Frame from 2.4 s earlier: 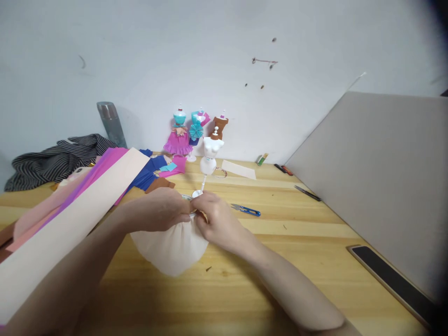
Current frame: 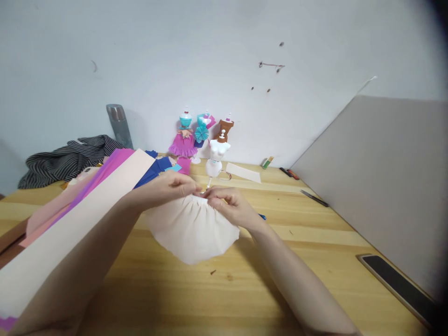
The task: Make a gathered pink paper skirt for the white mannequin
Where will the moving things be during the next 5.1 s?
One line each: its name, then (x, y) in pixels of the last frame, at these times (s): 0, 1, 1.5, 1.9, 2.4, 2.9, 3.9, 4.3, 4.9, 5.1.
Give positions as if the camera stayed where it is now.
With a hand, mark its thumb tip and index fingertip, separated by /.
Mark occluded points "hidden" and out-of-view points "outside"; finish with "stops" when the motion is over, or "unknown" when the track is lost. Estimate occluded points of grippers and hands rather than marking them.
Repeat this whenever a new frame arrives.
pale pink gathered paper skirt: (193, 229) (197, 214) (188, 218) (183, 228) (176, 239) (186, 259) (188, 262) (188, 267) stops
white tape roll: hidden (202, 182) (194, 186) (186, 194) (180, 205) (183, 220) (186, 226) stops
blue thread snips: (262, 217) (262, 217) (262, 217) (262, 217) (262, 217) (262, 217) (237, 222) (199, 228) stops
right hand: (207, 200)/(209, 212) (210, 193)/(209, 201) (205, 194)/(203, 203) (196, 202)/(195, 212) (189, 216)/(187, 221) (197, 233)/(192, 234) (238, 217)/(236, 223) (212, 228)/(209, 232) (204, 233)/(206, 236) (205, 232)/(208, 237)

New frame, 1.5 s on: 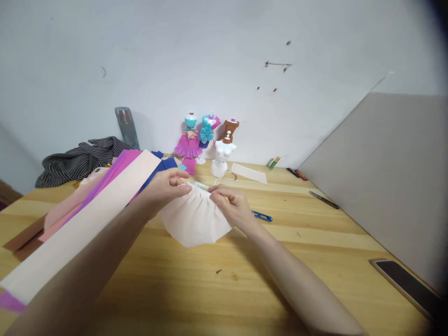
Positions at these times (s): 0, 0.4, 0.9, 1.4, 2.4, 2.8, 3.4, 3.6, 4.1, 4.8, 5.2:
pale pink gathered paper skirt: (195, 217) (190, 228) (184, 238) (193, 257) (195, 261) (195, 265) (196, 268) (197, 267) (197, 269) (196, 272) (195, 274)
white tape roll: (200, 187) (193, 194) (186, 205) (190, 220) (193, 225) stops
blue thread snips: (262, 216) (262, 216) (262, 216) (262, 216) (243, 223) (205, 228) (204, 230) (204, 229) (202, 230) (199, 230) (198, 231)
left hand: (195, 189)/(190, 182) (188, 200)/(181, 202) (184, 210)/(178, 212) (193, 231)/(186, 230) (192, 226)/(187, 229) (194, 228)/(188, 231) (195, 230)/(192, 232) (195, 231)/(192, 233) (196, 233)/(193, 233) (196, 235)/(193, 234) (197, 237)/(194, 234)
right hand: (211, 194)/(210, 204) (202, 202)/(201, 212) (195, 216)/(194, 221) (204, 233)/(199, 234) (244, 217)/(242, 223) (219, 228)/(215, 232) (210, 232)/(213, 236) (212, 232)/(214, 237) (206, 233)/(202, 234) (204, 234)/(197, 234) (203, 235)/(195, 238)

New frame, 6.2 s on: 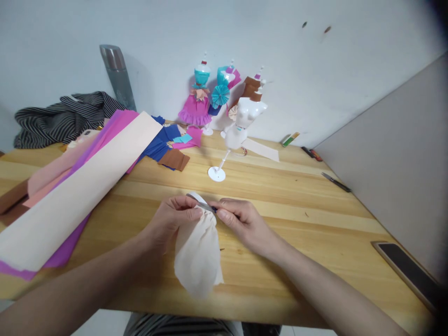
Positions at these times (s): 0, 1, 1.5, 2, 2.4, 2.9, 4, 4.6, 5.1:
pale pink gathered paper skirt: (199, 254) (200, 252) (219, 252) (209, 231) (202, 250) (220, 245) (235, 216) (229, 211) (239, 164)
white tape roll: (198, 200) (205, 203) (220, 205) (226, 202) (222, 214) (245, 207) hidden (261, 203) hidden
blue thread snips: (211, 208) (248, 203) stops
left hand: (204, 213)/(200, 212) (200, 204)/(195, 208) (197, 210)/(188, 208) (204, 212)/(194, 211) (197, 217)/(193, 220) (180, 243)/(209, 251) (230, 177)/(220, 174) (232, 173)/(221, 168) unknown
right hand: (215, 210)/(210, 222) (222, 231)/(208, 232) (239, 219)/(228, 229) (243, 212)/(222, 203) (231, 229)/(213, 222) (244, 232)/(229, 221) (267, 195)/(253, 190) (273, 193)/(243, 195) (270, 152)/(260, 152)

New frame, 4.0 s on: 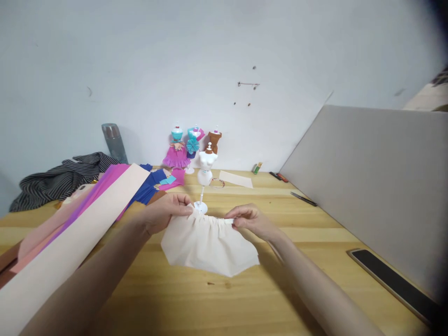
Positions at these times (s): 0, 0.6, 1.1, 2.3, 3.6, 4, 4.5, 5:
pale pink gathered paper skirt: (208, 245) (202, 241) (210, 200) (207, 187) (204, 189) stops
right hand: (232, 222)/(224, 220) (232, 219)/(218, 225) (228, 188)/(223, 188) (223, 170)/(218, 172) (216, 168)/(214, 174) stops

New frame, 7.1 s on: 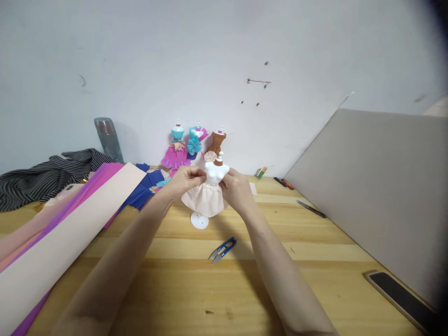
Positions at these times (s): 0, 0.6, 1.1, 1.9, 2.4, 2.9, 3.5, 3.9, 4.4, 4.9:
white miniature mannequin: (212, 183) (213, 183) (213, 182) (212, 181) (212, 181) (204, 177) (202, 176) (206, 179) stops

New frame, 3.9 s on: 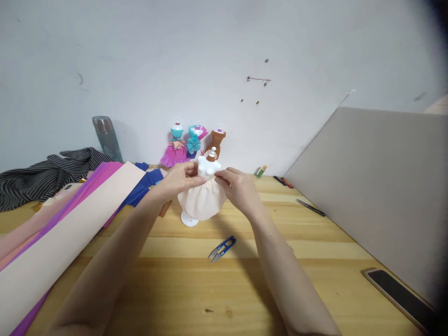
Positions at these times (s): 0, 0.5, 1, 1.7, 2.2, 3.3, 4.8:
pale pink gathered paper skirt: (202, 200) (204, 199) (202, 200) (200, 196) (201, 197) (196, 203) (190, 216)
white miniature mannequin: (205, 177) (205, 176) (207, 178) (202, 176) (205, 177) (199, 176) (189, 178)
left hand: (208, 180)/(208, 170) (208, 179)/(208, 174) (205, 181)/(207, 177) (200, 180)/(203, 179) (201, 181)/(204, 181) (198, 178)/(203, 171) (197, 171)/(190, 171)
right hand: (218, 178)/(214, 177) (217, 178)/(213, 178) (220, 177)/(216, 181) (225, 180)/(220, 185) (227, 183)/(225, 192) (214, 195)/(211, 206) (195, 212)/(194, 222)

